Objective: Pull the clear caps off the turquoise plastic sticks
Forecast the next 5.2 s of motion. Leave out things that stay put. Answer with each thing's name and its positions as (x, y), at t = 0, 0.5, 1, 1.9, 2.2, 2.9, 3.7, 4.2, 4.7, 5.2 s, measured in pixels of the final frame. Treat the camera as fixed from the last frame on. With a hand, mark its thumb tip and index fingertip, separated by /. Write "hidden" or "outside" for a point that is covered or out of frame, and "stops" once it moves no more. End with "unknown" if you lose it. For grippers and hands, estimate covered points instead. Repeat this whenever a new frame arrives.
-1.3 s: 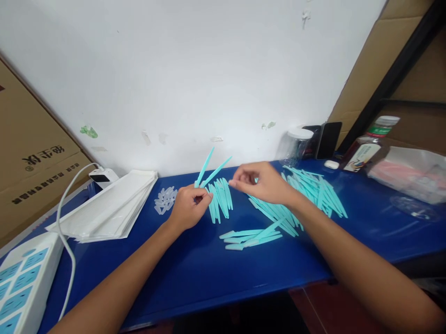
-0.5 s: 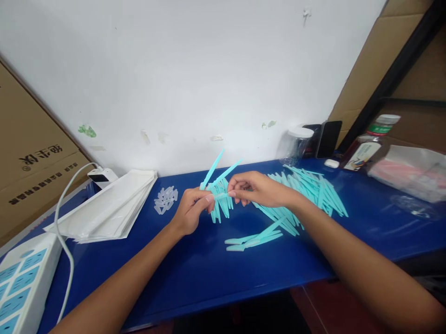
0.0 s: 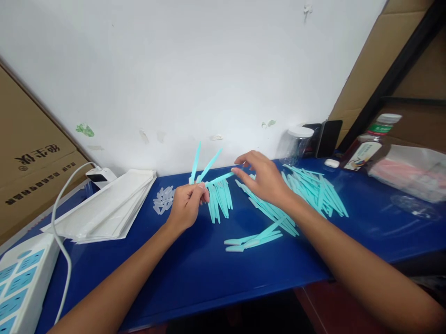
bunch of turquoise plastic sticks: (202, 173) (203, 171) (204, 173) (203, 173) (202, 173) (196, 170) (205, 170) (212, 176) (201, 171) (202, 171)
turquoise plastic stick: (220, 179) (223, 175) (224, 177) (223, 174) (222, 174) (213, 171) hidden hidden hidden hidden
turquoise plastic stick: (263, 233) (256, 235) (256, 213) (226, 189) (221, 193) hidden hidden hidden hidden hidden
turquoise plastic stick: (247, 238) (247, 238) (247, 238) (247, 238) (247, 238) (247, 238) (229, 181) (214, 199) hidden hidden
turquoise plastic stick: (255, 243) (255, 243) (255, 243) (255, 243) (255, 243) (255, 243) (255, 243) (255, 243) (255, 243) (234, 229)
left hand: (204, 184)/(208, 203) (204, 184)/(210, 202) (204, 184)/(210, 203) (203, 182)/(210, 199) (202, 182)/(209, 200) (198, 180)/(209, 194) (210, 194)/(215, 192) (211, 200)/(216, 198) (200, 190)/(211, 189) (201, 191)/(214, 186)
right hand: (235, 170)/(236, 168) (244, 248)/(245, 240) (231, 201)/(235, 203) (226, 193)/(217, 194) (226, 193)/(224, 199) (228, 190)/(227, 189) (230, 186)/(227, 185) (226, 194)/(216, 201) (227, 195)/(231, 185) (233, 234)/(236, 232)

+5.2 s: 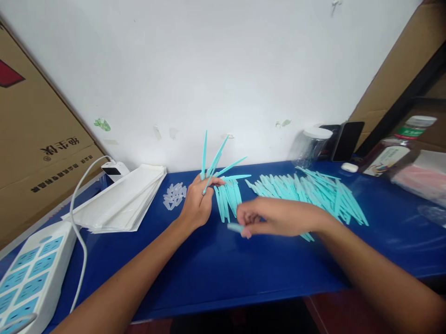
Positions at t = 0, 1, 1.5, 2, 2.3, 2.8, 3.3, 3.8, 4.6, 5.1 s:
bunch of turquoise plastic sticks: (213, 169) (227, 183) (201, 167) (205, 168) (211, 169) (219, 177) (214, 180) (205, 174) (210, 177) (213, 185)
turquoise plastic stick: (245, 230) (239, 195) hidden hidden hidden hidden hidden hidden hidden hidden
turquoise plastic stick: hidden hidden hidden (261, 177) (243, 178) (241, 192) hidden hidden hidden hidden
turquoise plastic stick: hidden hidden hidden hidden hidden hidden hidden (261, 192) (240, 187) (238, 195)
left hand: (211, 188)/(225, 185) (228, 200)/(232, 208) (207, 184)/(221, 181) (206, 184)/(220, 180) (206, 184)/(218, 179) (214, 194)/(224, 194) (207, 191)/(213, 196) (200, 184)/(205, 186) (205, 189)/(209, 190) (207, 192)/(207, 200)
right hand: (244, 234)/(247, 232) (238, 195)/(230, 206) (259, 179)/(267, 181) (256, 175)/(260, 180) (245, 178)/(235, 179) (233, 194)/(229, 198) (241, 182)/(238, 180) (255, 194)/(262, 195) (235, 188)/(237, 196) (236, 202)/(238, 199)

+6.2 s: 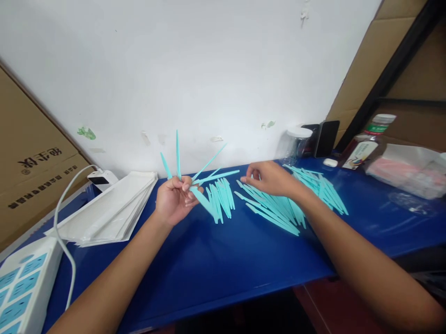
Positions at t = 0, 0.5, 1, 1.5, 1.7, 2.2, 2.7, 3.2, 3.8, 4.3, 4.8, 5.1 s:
bunch of turquoise plastic sticks: (190, 180) (189, 179) (209, 191) (214, 192) (207, 189) (197, 183) (196, 180) (202, 183) (191, 177) (191, 177) (200, 181) (205, 186)
turquoise plastic stick: (259, 190) (252, 192) (228, 198) (226, 196) hidden hidden hidden hidden hidden hidden hidden hidden
turquoise plastic stick: hidden hidden hidden hidden hidden (257, 202) (229, 192) (223, 195) hidden hidden hidden hidden
turquoise plastic stick: hidden (274, 221) (274, 221) (274, 221) (274, 221) (274, 221) (274, 221) (274, 221) (274, 221) (266, 219) (224, 200) (224, 201)
left hand: (187, 188)/(183, 191) (186, 186)/(185, 189) (202, 197)/(204, 204) (208, 201)/(211, 211) (201, 196)/(204, 205) (192, 190)/(195, 195) (191, 188)/(193, 191) (197, 192)/(201, 197) (187, 185)/(190, 188) (187, 185)/(189, 188) (194, 189)/(193, 192) (198, 193)/(196, 197)
right hand: (243, 183)/(250, 184) (239, 189)/(246, 191) (222, 199)/(225, 203) (224, 199)/(225, 204) (240, 173)/(243, 182) (240, 204)/(247, 205) (225, 195)/(221, 194) (225, 196)/(221, 200) (244, 165)/(242, 165) (253, 220)/(258, 216) (217, 204)/(220, 205) (217, 206)/(215, 206)

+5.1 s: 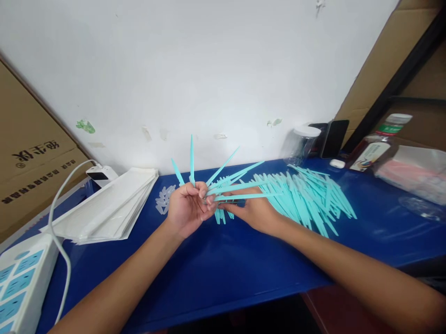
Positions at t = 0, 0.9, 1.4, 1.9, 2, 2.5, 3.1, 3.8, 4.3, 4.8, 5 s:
bunch of turquoise plastic sticks: (208, 185) (190, 177) (198, 180) (203, 184) (198, 182) (192, 177) (188, 175) (188, 177) (186, 178) (182, 182) (179, 180)
turquoise plastic stick: hidden (265, 215) (227, 194) (227, 198) hidden hidden hidden hidden hidden hidden hidden
left hand: (200, 192)/(198, 196) (183, 183)/(175, 187) (190, 188)/(184, 192) (194, 190)/(187, 195) (190, 187)/(184, 193) (186, 187)/(177, 189) (182, 187)/(174, 187) (186, 179)/(171, 188) (185, 179)/(170, 189) (183, 178)/(166, 191) (178, 175)/(159, 191)
right hand: (220, 206)/(218, 205) (246, 212)/(255, 211) (224, 199)/(219, 197) (221, 210)/(221, 198) (224, 211)/(226, 198) (223, 204)/(225, 202) (228, 189)/(229, 192) (225, 195)/(225, 193) (224, 196)/(224, 195) (220, 208)/(217, 198) (220, 219)/(216, 204)

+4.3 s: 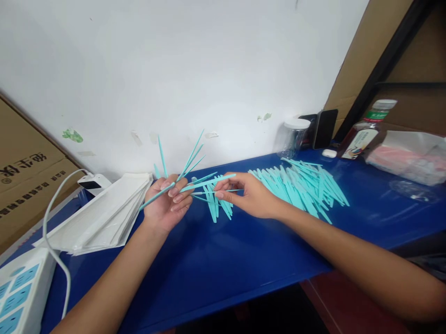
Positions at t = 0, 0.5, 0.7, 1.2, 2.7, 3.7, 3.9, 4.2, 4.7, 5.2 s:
bunch of turquoise plastic sticks: (178, 180) (175, 185) (171, 183) (157, 184) (168, 179) (173, 183) (176, 184) (169, 185) (166, 189) (165, 191)
left hand: (177, 182)/(162, 192) (175, 180)/(158, 195) (169, 178)/(151, 195) (152, 179)/(133, 198) (162, 183)/(154, 193) (170, 187)/(159, 194) (171, 188)/(161, 195) (165, 181)/(152, 193) (162, 172)/(148, 194) (162, 170)/(145, 195)
right hand: (217, 195)/(218, 194) (214, 208)/(211, 197) (215, 218)/(211, 203) (238, 210)/(223, 208) (203, 181)/(211, 183) (201, 190)/(207, 193) (201, 192)/(206, 195) (217, 209)/(204, 186) (247, 178)/(249, 178) (241, 178)/(244, 181)

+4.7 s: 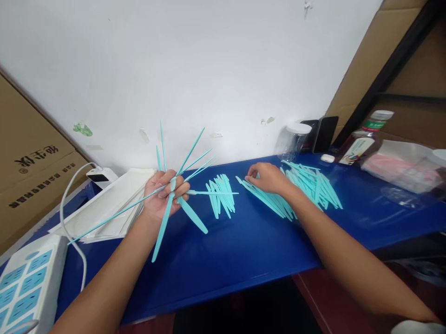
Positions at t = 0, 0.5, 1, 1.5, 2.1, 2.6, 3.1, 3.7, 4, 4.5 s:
bunch of turquoise plastic sticks: (174, 186) (173, 187) (179, 188) (181, 189) (179, 195) (185, 201) (188, 198) stops
turquoise plastic stick: (259, 197) (259, 195) (215, 189) (212, 189) (218, 184) (215, 191) (212, 193) (213, 194) hidden hidden
left hand: (170, 169)/(157, 189) (170, 167)/(154, 190) (180, 182)/(158, 193) (184, 183)/(160, 194) (179, 185)/(157, 200) (182, 182)/(161, 207) (192, 185)/(168, 202) (193, 186)/(169, 202) (188, 181)/(165, 199) (186, 187)/(168, 198)
right hand: (248, 178)/(250, 179) (242, 178)/(245, 180) (219, 192)/(214, 190) (219, 192)/(214, 192) (221, 187)/(217, 189) (221, 192)/(214, 196) (223, 189)/(214, 194) (223, 190)/(215, 197) (228, 187)/(220, 188) (232, 186)/(221, 191)

